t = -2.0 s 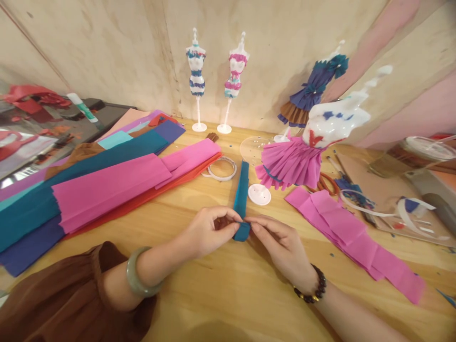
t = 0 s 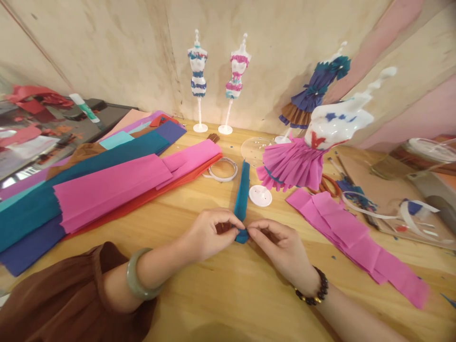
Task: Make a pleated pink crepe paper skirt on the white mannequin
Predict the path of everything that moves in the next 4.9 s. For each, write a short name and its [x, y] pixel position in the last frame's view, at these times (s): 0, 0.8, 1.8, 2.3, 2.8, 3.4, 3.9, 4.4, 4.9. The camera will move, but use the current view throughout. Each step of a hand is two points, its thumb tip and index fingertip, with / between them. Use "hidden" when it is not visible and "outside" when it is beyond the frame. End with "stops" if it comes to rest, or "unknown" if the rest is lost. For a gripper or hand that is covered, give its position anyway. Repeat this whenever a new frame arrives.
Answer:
left hand: [237, 231]/[245, 233] [243, 232]/[243, 235] [239, 229]/[239, 234] [240, 228]/[237, 222] [243, 229]/[237, 223] [241, 230]/[242, 229] [247, 237]/[245, 232] [242, 231]/[247, 232] [240, 228]/[242, 235]
right hand: [249, 231]/[246, 233] [251, 233]/[245, 223] [252, 232]/[246, 224] [252, 232]/[244, 233] [247, 233]/[242, 230] [248, 233]/[242, 232] [249, 232]/[245, 232] [248, 232]/[244, 231] [248, 232]/[243, 227]

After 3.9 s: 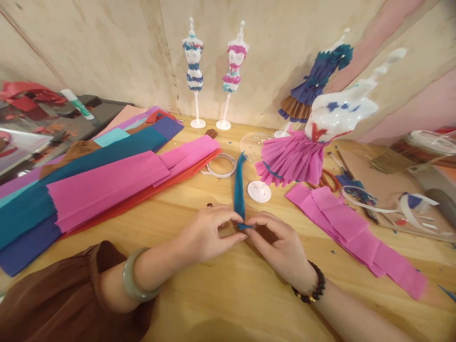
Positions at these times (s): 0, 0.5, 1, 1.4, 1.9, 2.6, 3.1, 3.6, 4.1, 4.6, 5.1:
left hand: [245, 233]/[243, 228] [240, 227]/[245, 229] [238, 225]/[240, 232] [237, 226]/[242, 229] [239, 227]/[242, 227] [241, 227]/[244, 228] [238, 223]/[238, 232] [244, 226]/[242, 230] [240, 224]/[251, 224] [240, 224]/[248, 216] [236, 223]/[241, 219]
right hand: [248, 228]/[244, 228] [247, 229]/[243, 228] [246, 229]/[242, 223] [248, 227]/[242, 227] [248, 226]/[244, 227] [248, 228]/[243, 227] [250, 230]/[240, 228] [254, 231]/[238, 228] [250, 227]/[250, 214] [251, 228]/[246, 221] [247, 230]/[240, 231]

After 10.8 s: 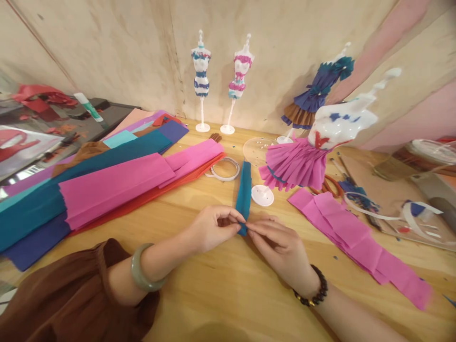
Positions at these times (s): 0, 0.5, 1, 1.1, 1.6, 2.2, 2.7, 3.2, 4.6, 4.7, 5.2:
left hand: [240, 228]/[244, 226] [241, 226]/[244, 225] [239, 226]/[248, 210] [238, 226]/[249, 210] [244, 227]/[248, 227] [244, 228]/[249, 230] [244, 229]/[247, 232] [240, 228]/[245, 226] [241, 227]/[247, 221] [241, 227]/[247, 221] [242, 227]/[247, 225]
right hand: [252, 232]/[241, 230] [253, 235]/[239, 233] [249, 232]/[246, 216] [251, 231]/[248, 216] [255, 230]/[251, 217] [256, 230]/[251, 218] [254, 231]/[250, 218] [253, 231]/[250, 225] [249, 230]/[245, 227] stops

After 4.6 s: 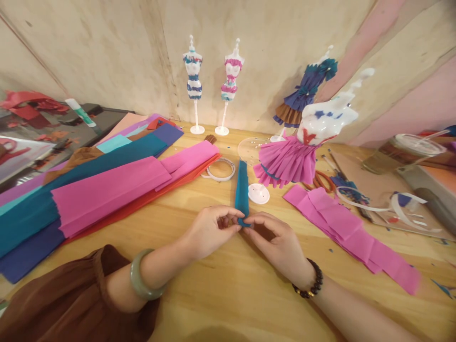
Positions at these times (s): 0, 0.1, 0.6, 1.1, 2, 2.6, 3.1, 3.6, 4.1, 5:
left hand: [238, 226]/[244, 220] [238, 225]/[244, 220] [240, 226]/[245, 224] [238, 225]/[244, 225] [239, 225]/[246, 227] [238, 226]/[241, 228] [239, 225]/[241, 228] [240, 228]/[244, 220] [239, 226]/[243, 227] [239, 223]/[242, 223]

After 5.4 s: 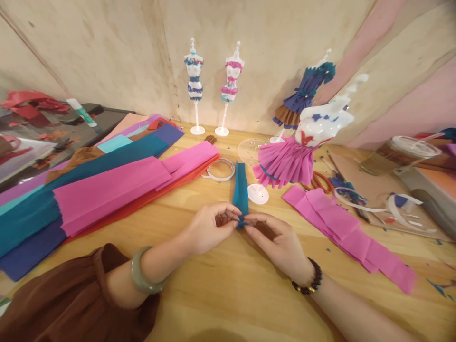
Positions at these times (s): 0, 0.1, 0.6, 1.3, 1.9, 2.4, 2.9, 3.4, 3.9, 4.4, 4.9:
left hand: [236, 224]/[242, 219] [235, 225]/[243, 218] [235, 223]/[245, 212] [237, 224]/[244, 210] [239, 221]/[240, 209] [239, 222]/[240, 211] [238, 222]/[240, 212] [237, 222]/[240, 213] [243, 229]/[245, 224] [238, 224]/[242, 222] [238, 224]/[240, 226]

